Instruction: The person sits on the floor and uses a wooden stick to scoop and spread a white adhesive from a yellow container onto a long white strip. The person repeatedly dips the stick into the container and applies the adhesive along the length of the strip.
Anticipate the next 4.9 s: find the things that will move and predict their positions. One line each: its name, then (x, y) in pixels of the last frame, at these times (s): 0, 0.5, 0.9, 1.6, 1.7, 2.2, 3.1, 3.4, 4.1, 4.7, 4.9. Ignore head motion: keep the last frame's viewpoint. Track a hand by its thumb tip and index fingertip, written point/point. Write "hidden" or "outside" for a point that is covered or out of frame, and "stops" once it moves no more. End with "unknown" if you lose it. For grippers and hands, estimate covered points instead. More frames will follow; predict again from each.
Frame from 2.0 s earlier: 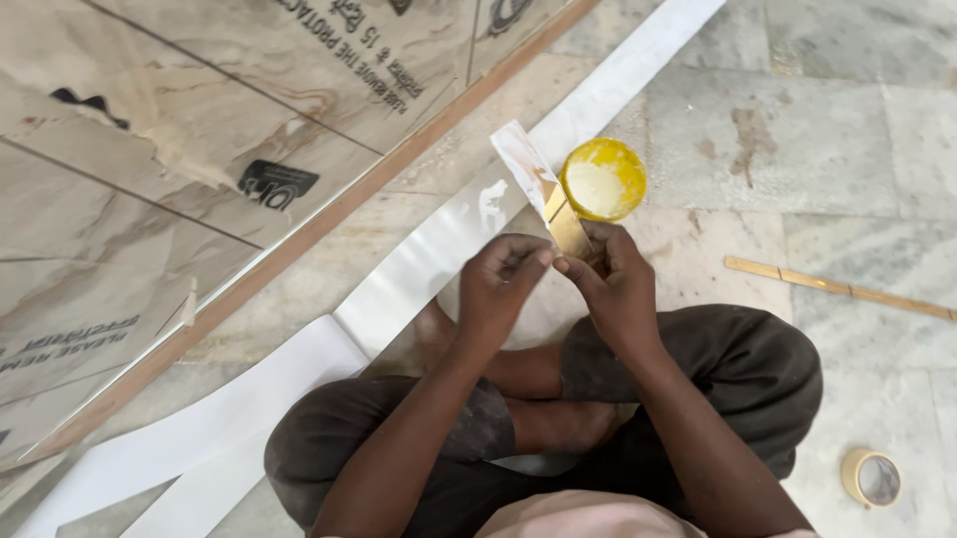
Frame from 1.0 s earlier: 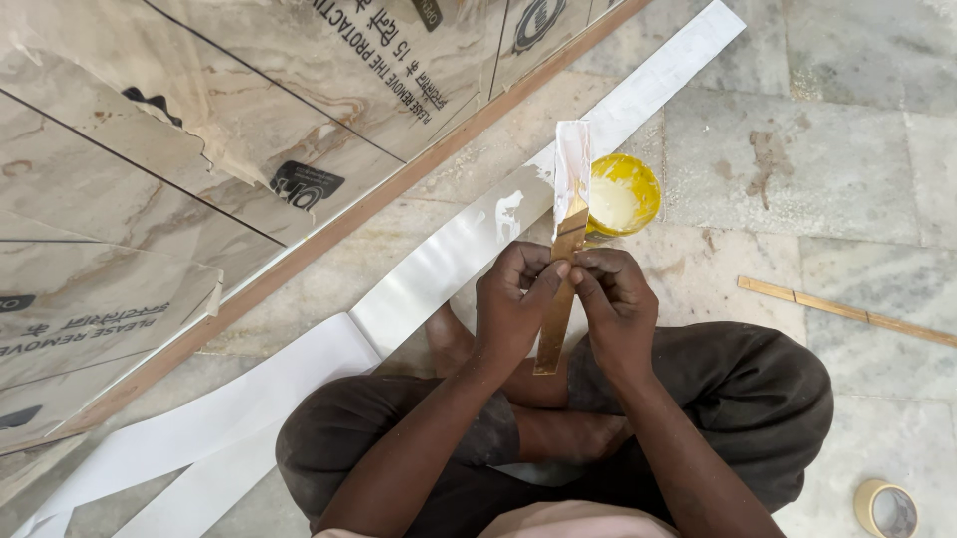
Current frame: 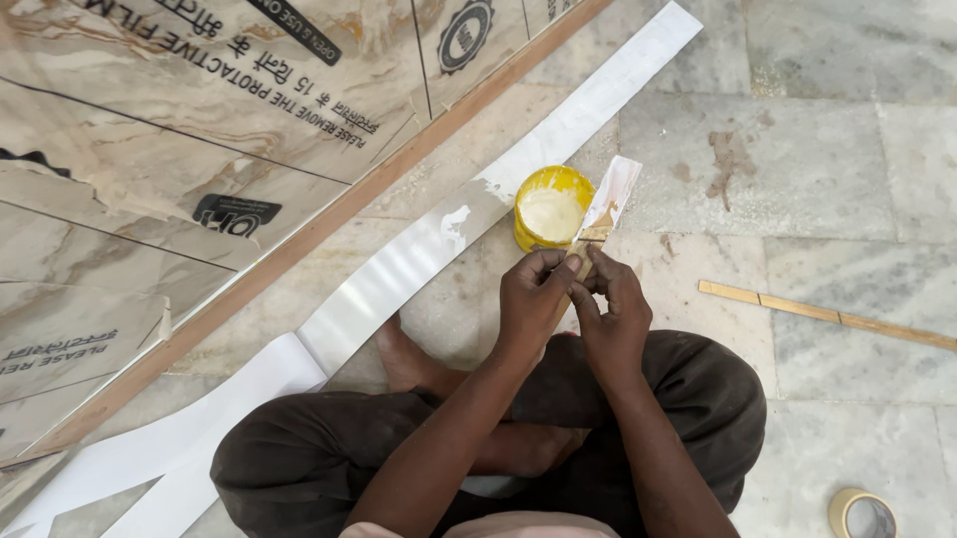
flat golden spreader stick: (565, 296) (577, 260) (586, 271) (524, 301) (525, 298) (514, 303) (575, 273) (458, 312) (505, 243) (527, 245) (534, 235)
glue-coated golden stick tip: (609, 203) (600, 206) (608, 212) (609, 222) (608, 222) (609, 222) (584, 207) (577, 212) (611, 214) (626, 212) (627, 214)
left hand: (572, 260)/(577, 261) (580, 265)/(577, 266) (591, 274)/(588, 272) (598, 275)/(591, 278) (598, 275)/(590, 278) (604, 281)/(597, 270) (576, 283)/(580, 267) (571, 279)/(580, 266) (606, 265)/(601, 263) (602, 270)/(615, 268) (603, 267)/(613, 268)
right hand: (569, 287)/(590, 248) (575, 286)/(595, 247) (580, 288)/(606, 249) (590, 286)/(610, 256) (591, 287)/(610, 255) (602, 284)/(614, 257) (577, 277)/(596, 238) (583, 269)/(596, 233) (616, 263)/(626, 241) (622, 266)/(642, 242) (625, 264)/(641, 242)

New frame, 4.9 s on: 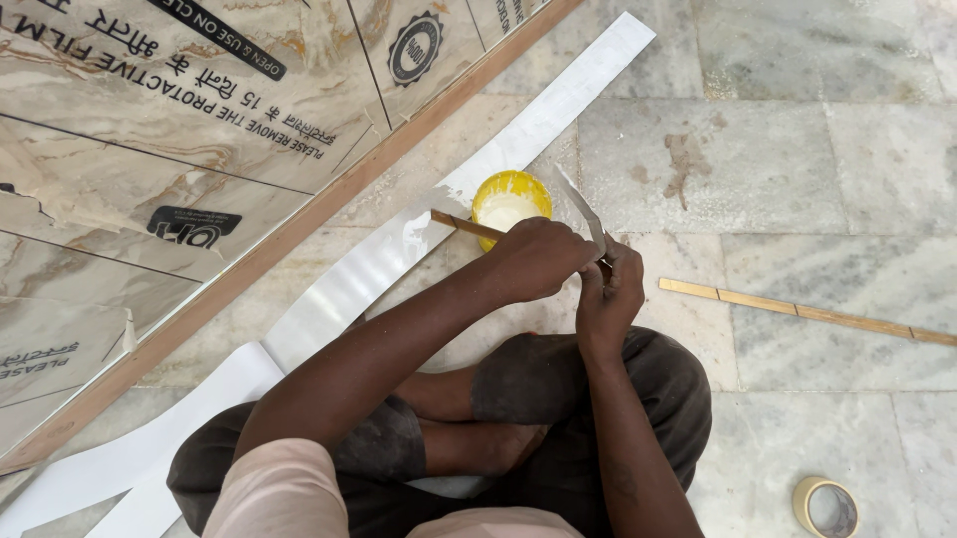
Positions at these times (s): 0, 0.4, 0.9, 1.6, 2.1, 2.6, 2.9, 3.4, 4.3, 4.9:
flat golden spreader stick: (493, 235) (506, 222) (467, 211) (447, 182) (432, 205) (440, 193) (430, 202) (437, 235) (536, 225) (555, 210)
glue-coated golden stick tip: (583, 211) (572, 207) (568, 189) (605, 187) (634, 186) (619, 193) (633, 182) (636, 164) outside outside
left hand: (563, 265)/(572, 265) (576, 260)/(587, 259) (550, 239)/(554, 243) (529, 224)/(527, 227) (514, 210)/(518, 214) (514, 224)/(510, 224) (525, 210)/(518, 211) (531, 198)/(534, 202) (560, 178)/(563, 165) (568, 161)/(571, 140)
right hand: (583, 260)/(598, 238) (594, 256)/(600, 240) (584, 245)/(590, 216) (550, 225)/(557, 224) (559, 217)/(551, 215) (549, 228)/(547, 235) (547, 213)/(549, 216) (561, 201)/(551, 205) outside outside

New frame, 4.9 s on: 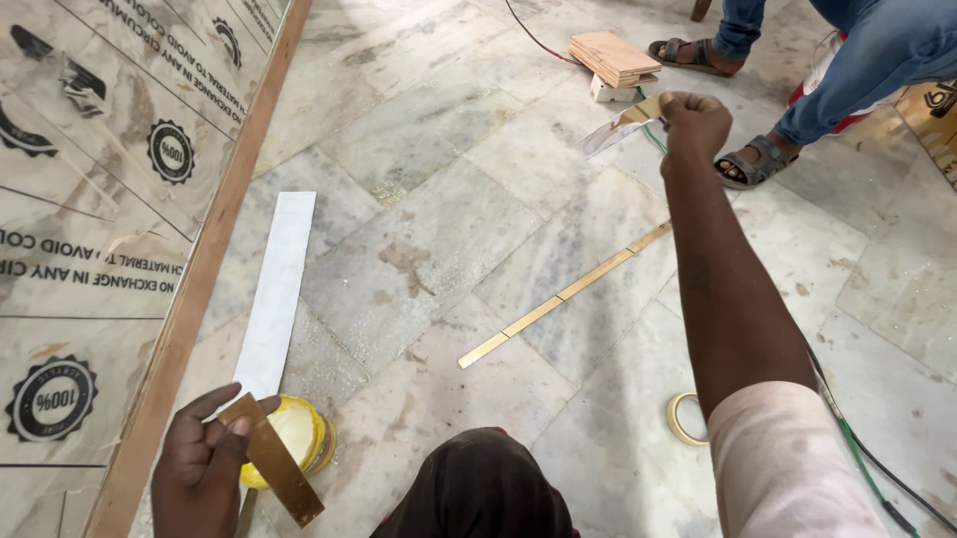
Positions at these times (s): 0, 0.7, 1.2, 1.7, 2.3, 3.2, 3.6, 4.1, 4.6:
flat golden spreader stick: (272, 460) (281, 456) (336, 401) (358, 386) (336, 405) (333, 415) (313, 413) (289, 451) (317, 515)
glue-coated golden stick tip: (624, 124) (659, 106) (662, 117) (656, 113) (649, 109) hidden hidden hidden hidden
left hand: (244, 420)/(239, 396) (229, 417)/(205, 386) (265, 390)/(223, 360) (291, 382)/(247, 352) (273, 398)/(241, 367) (293, 414)/(266, 390) (292, 432)/(280, 423) outside outside
right hand: (664, 93)/(668, 98) (701, 106)/(717, 104) (692, 116)/(701, 114) unknown

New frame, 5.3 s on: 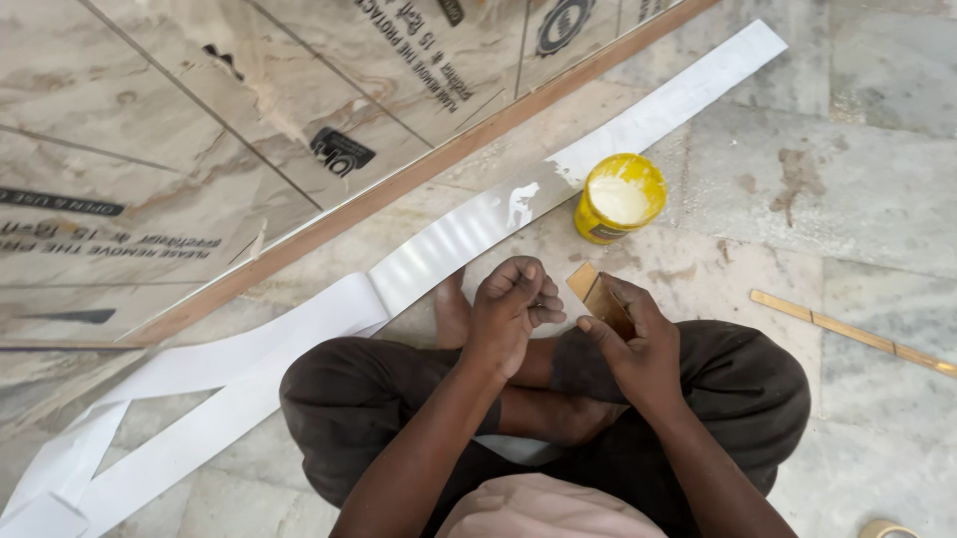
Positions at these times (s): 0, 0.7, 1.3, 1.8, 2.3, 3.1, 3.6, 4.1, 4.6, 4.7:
flat golden spreader stick: (606, 303) (609, 331) (577, 316) (556, 306) (552, 288) (696, 174) (697, 172) (661, 185) (641, 202) (641, 200)
long white laminate strip: (502, 212) (502, 212) (502, 212) (502, 212) (502, 212) (518, 203) (523, 192) (519, 190) (528, 185) (529, 182)
left hand: (533, 267)/(545, 284) (527, 309)/(529, 308) (506, 290)/(516, 293) (528, 288)/(531, 287) (483, 260)/(475, 252) (464, 268)/(433, 203) (464, 278)/(436, 209) (463, 278)/(431, 216) (466, 275)/(437, 211) (466, 275)/(437, 210)
right hand: (581, 322)/(604, 279) (573, 341)/(566, 304) (516, 315)/(521, 285) (515, 301)/(515, 276) (528, 280)/(524, 261) (678, 175)/(680, 173) (681, 174)/(685, 176) (656, 184)/(659, 188) (640, 200)/(643, 196) (639, 198)/(639, 195)

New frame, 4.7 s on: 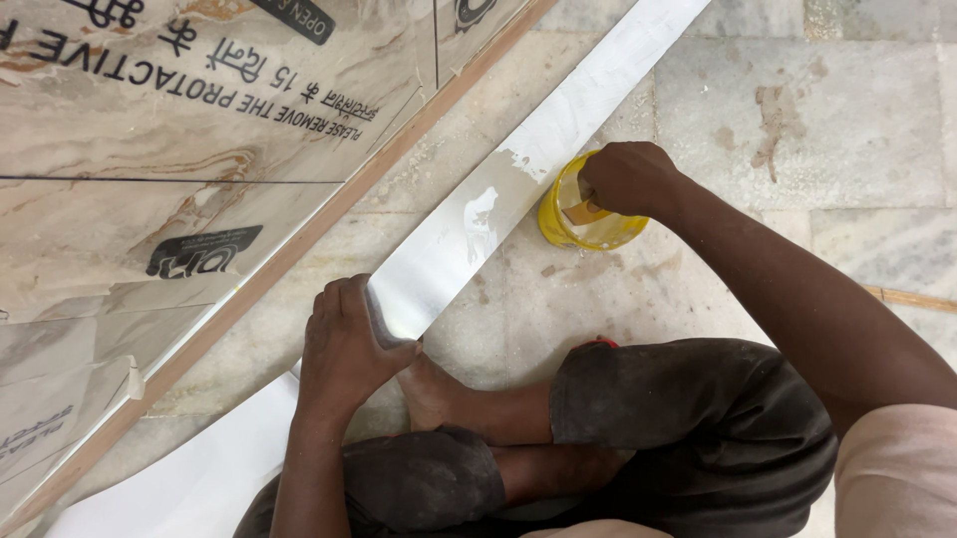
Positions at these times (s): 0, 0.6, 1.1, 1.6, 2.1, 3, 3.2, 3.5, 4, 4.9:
flat golden spreader stick: (598, 206) (666, 210) (554, 233) (518, 258) (494, 251) (501, 204) (476, 206) (489, 192) (508, 200) (458, 250)
long white laminate strip: (468, 221) (467, 221) (448, 240) (422, 253) (411, 256) (405, 246) (400, 248) (404, 249) (397, 252) (385, 264)
left hand: (416, 351)/(362, 278) (413, 347)/(358, 271) (404, 344)/(352, 269) (384, 354)/(323, 273) (390, 358)/(319, 285) (378, 361)/(313, 294) (379, 361)/(315, 296) (380, 362)/(316, 298) (371, 363)/(302, 297) (364, 370)/(300, 301)
right hand: (595, 205)/(594, 200) (679, 210)/(675, 206) (588, 265)/(578, 241) (566, 301)/(535, 269) (513, 279)/(496, 248) (519, 244)/(500, 208) (502, 239)/(484, 206) (513, 226)/(494, 191) (526, 241)/(513, 203) (489, 280)/(467, 246)

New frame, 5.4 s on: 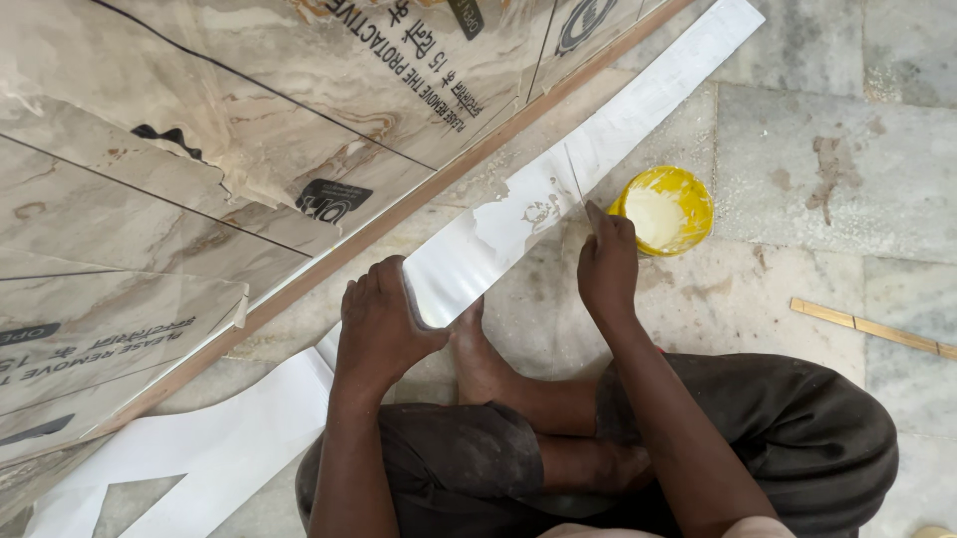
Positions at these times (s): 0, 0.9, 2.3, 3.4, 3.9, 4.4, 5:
flat golden spreader stick: (585, 203) (545, 227) (700, 208) (702, 228) (728, 243) (556, 256) (563, 245)
left hand: (446, 335)/(403, 265) (446, 337)/(402, 266) (449, 337)/(401, 268) (449, 340)/(400, 268) (453, 339)/(403, 269) (465, 324)/(413, 257) (467, 328)/(412, 261)
right hand: (591, 241)/(590, 208) (568, 250)/(554, 219) (722, 233)/(711, 220) (714, 224)/(710, 216) (745, 246)/(730, 250) (582, 292)/(569, 262) (577, 272)/(565, 244)

